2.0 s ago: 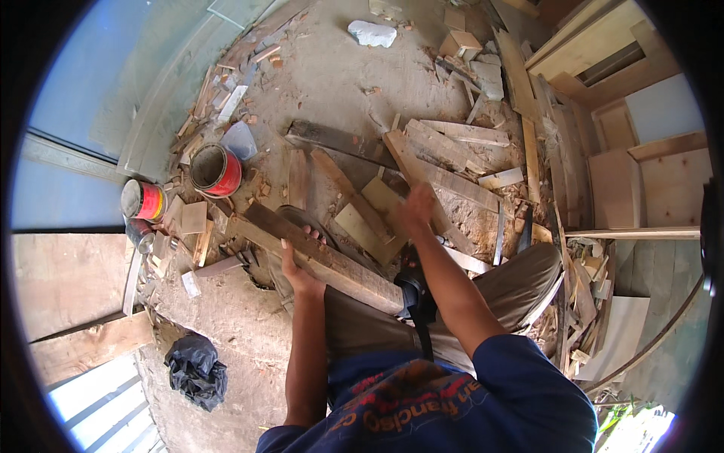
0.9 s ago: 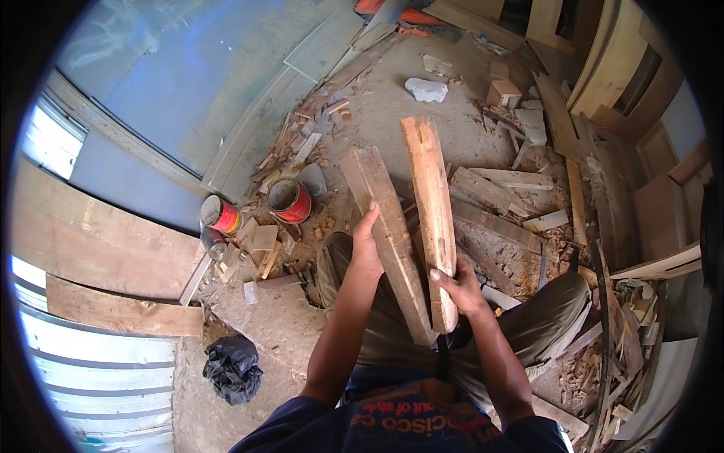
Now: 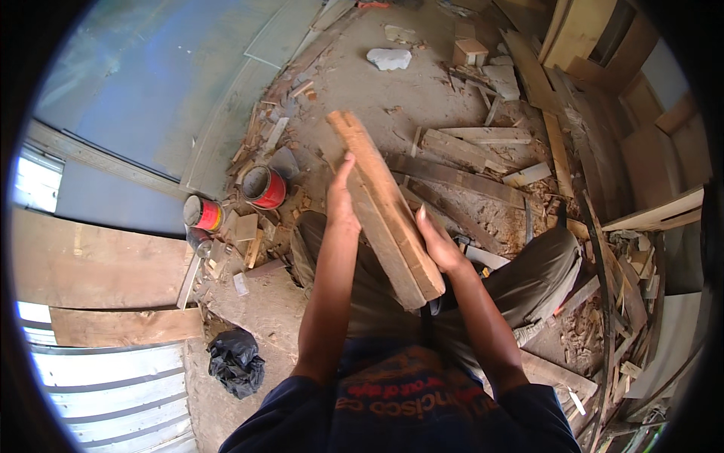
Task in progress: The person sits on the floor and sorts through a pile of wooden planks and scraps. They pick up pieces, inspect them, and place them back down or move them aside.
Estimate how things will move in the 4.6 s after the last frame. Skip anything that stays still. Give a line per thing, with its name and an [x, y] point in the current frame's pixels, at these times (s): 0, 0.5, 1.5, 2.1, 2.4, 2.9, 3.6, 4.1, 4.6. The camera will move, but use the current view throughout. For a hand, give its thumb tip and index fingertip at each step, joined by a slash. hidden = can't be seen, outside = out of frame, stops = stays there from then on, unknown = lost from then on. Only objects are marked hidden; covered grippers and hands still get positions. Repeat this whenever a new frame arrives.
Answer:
thick grey-brown wooden beam: [379, 232] [369, 219] [328, 223] [323, 228] [303, 220] [355, 189] [341, 227] [349, 229] [341, 224]
wooden plank with rough orange edge: [387, 202] [356, 232] [330, 201] [323, 205] [307, 193] [402, 181] [345, 204] [355, 205] [346, 199]
left hand: [350, 154]/[363, 155] [303, 203]/[321, 177] [260, 210]/[276, 180] [253, 213]/[266, 182] [263, 201]/[268, 179] [391, 218]/[359, 177] [276, 203]/[296, 182] [285, 203]/[305, 182] [279, 197]/[297, 176]
right hand: [420, 211]/[406, 206] [450, 186]/[398, 213] [399, 235]/[416, 186] [402, 245]/[422, 201] [409, 237]/[427, 181] [394, 255]/[405, 216] [482, 199]/[414, 188] [467, 198]/[424, 203] [481, 197]/[442, 205]

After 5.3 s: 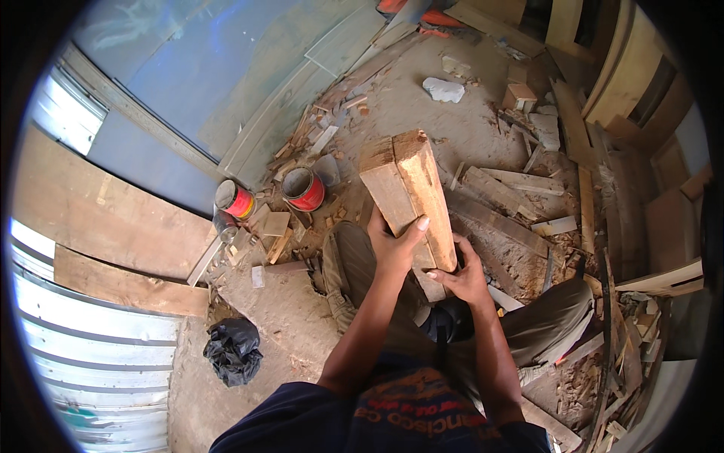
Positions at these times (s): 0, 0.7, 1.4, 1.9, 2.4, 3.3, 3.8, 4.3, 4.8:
thick grey-brown wooden beam: [396, 213] [395, 222] [392, 240] [394, 240] [391, 231] [377, 178] [383, 196] [374, 207] [411, 201]
wooden plank with rough orange edge: [428, 198] [420, 198] [471, 219] [458, 219] [463, 215] [474, 212] [472, 212] [462, 214] [503, 214]
left hand: [420, 217]/[400, 192] [409, 205]/[394, 189] [364, 195]/[376, 196] [364, 198]/[383, 192] [374, 207]/[386, 194] [426, 192]/[445, 146] [410, 211]/[443, 150] [393, 221]/[429, 159] [421, 224]/[440, 162]
right hand: [426, 276]/[442, 235] [428, 272]/[440, 238] [486, 233]/[458, 238] [452, 245]/[459, 235] [455, 249]/[466, 235] [459, 259]/[482, 224] [468, 256]/[486, 225] [472, 261]/[487, 216] [524, 253]/[530, 206]

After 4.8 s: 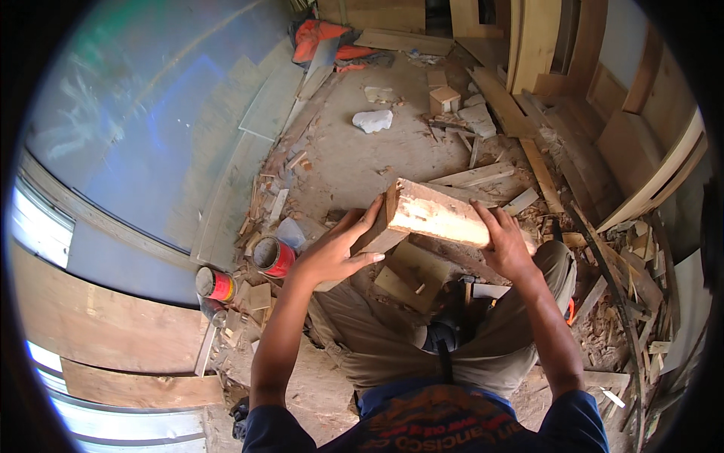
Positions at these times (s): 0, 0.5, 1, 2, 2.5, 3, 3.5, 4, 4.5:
thick grey-brown wooden beam: [364, 240] [388, 221] [381, 243] [380, 261] [382, 262] [382, 271] [380, 273] [389, 277] [390, 278]
wooden plank with rough orange edge: [455, 219] [454, 207] [455, 224] [466, 243] [435, 266] [442, 261] [431, 260] [437, 260] [457, 258]
left hand: [380, 257]/[377, 196] [396, 244]/[365, 195] [390, 258]/[359, 220] [388, 268]/[369, 240] [387, 265]/[372, 240] [394, 271]/[384, 242] [398, 274]/[386, 240] [411, 283]/[397, 250] [424, 284]/[409, 248]
right hand: [488, 244]/[476, 201] [484, 234]/[472, 193] [461, 243]/[451, 231] [462, 234]/[460, 232] [427, 258]/[424, 240] [443, 272]/[430, 231] [443, 278]/[420, 237] [468, 277]/[437, 240] [484, 278]/[458, 239]

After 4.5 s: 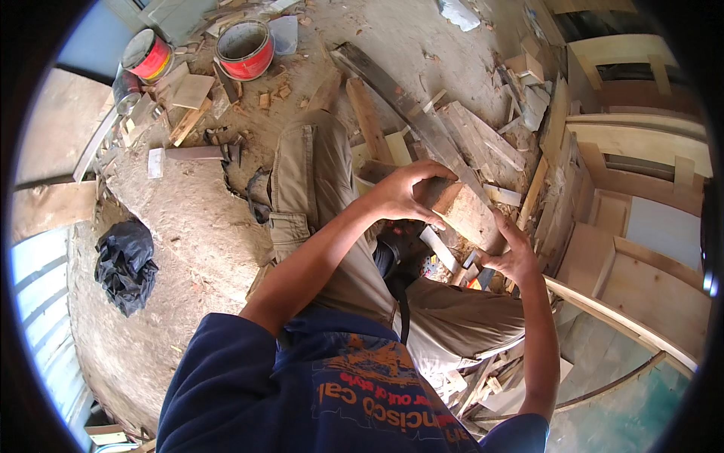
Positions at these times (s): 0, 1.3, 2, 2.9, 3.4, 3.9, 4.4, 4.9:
thick grey-brown wooden beam: [405, 187] [401, 164] [378, 158] [368, 155] [367, 154] [364, 155] [354, 154] [364, 155]
wooden plank with rough orange edge: [468, 217] [518, 199] [448, 197] [441, 203] stops
brown wooden batten: [368, 122] [368, 122] [368, 122] [395, 139] [394, 150] [399, 150] [387, 156] [387, 156]
left hand: [440, 226]/[454, 178] [408, 182]/[406, 136] [365, 158]/[358, 116] [345, 154]/[338, 114] [350, 153]/[342, 111] [343, 153]/[338, 115] [327, 149]/[324, 119] [341, 144]/[335, 110]
right hand: [479, 258]/[491, 208] [483, 208]/[511, 189] [417, 194]/[436, 172] [372, 185]/[387, 166] [397, 184]/[387, 186] [395, 187]/[404, 183] [431, 198]/[439, 192] [428, 206]/[435, 203]

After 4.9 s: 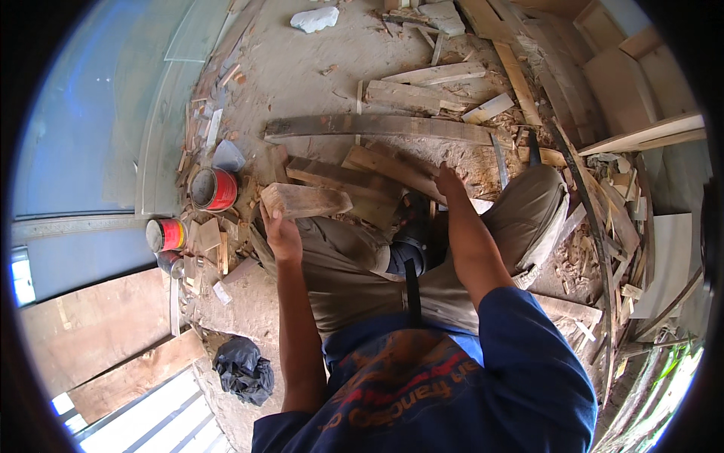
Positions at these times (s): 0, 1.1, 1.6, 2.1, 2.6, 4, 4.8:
thick grey-brown wooden beam: [305, 202] [302, 201] [294, 200] [297, 199] [303, 196] [270, 176] [255, 184]
brown wooden batten: [343, 180] [343, 180] [343, 180] [343, 180] [339, 176] [318, 169] [330, 160]
dark weathered wooden plank: [428, 169] [387, 141] [406, 158] stops
left hand: [274, 213]/[267, 191] [267, 210]/[269, 190] [280, 191]/[259, 189] [298, 198]/[280, 189] [310, 198]/[291, 189] [296, 182]/[266, 169] [296, 168]/[269, 125]
right hand: [434, 176]/[439, 168] [396, 163]/[412, 150] [386, 166]/[394, 145] [389, 189]/[390, 182] [392, 188]/[393, 178] [327, 157]/[333, 125] [319, 167]/[334, 120]

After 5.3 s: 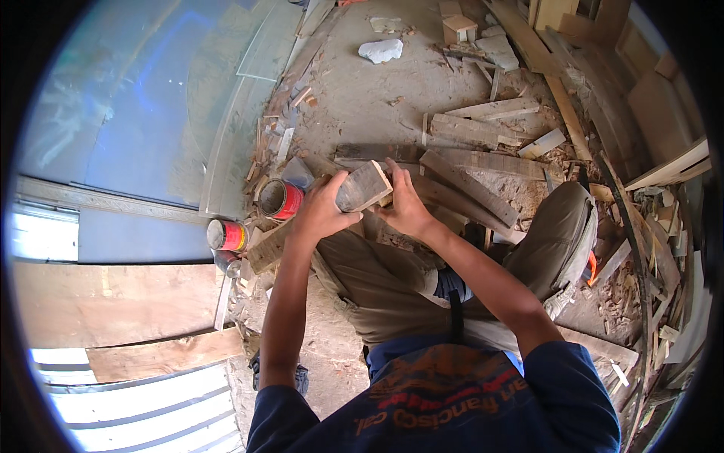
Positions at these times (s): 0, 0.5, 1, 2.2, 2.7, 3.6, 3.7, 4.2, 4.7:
thick grey-brown wooden beam: [319, 213] [322, 212] [325, 213] [326, 214] [338, 199] [334, 202] [329, 206] [326, 200] [323, 197]
brown wooden batten: [385, 199] [388, 207] hidden [396, 205] [417, 202] [402, 214] [397, 217] [404, 207] [403, 206]
left hand: [358, 214]/[346, 174] [360, 216]/[354, 172] [357, 222]/[348, 177] [372, 219]/[366, 174] [382, 204]/[374, 176] [368, 191]/[369, 182] [361, 195]/[364, 186] [355, 196]/[359, 185] [352, 193]/[357, 178]
right hand: [371, 211]/[390, 160] [376, 216]/[383, 162] [366, 216]/[380, 173] [391, 185]/[391, 168] [419, 166]/[413, 159] [436, 160]/[401, 150] [431, 157]/[393, 152] [394, 211]/[396, 166] [390, 210]/[395, 164]

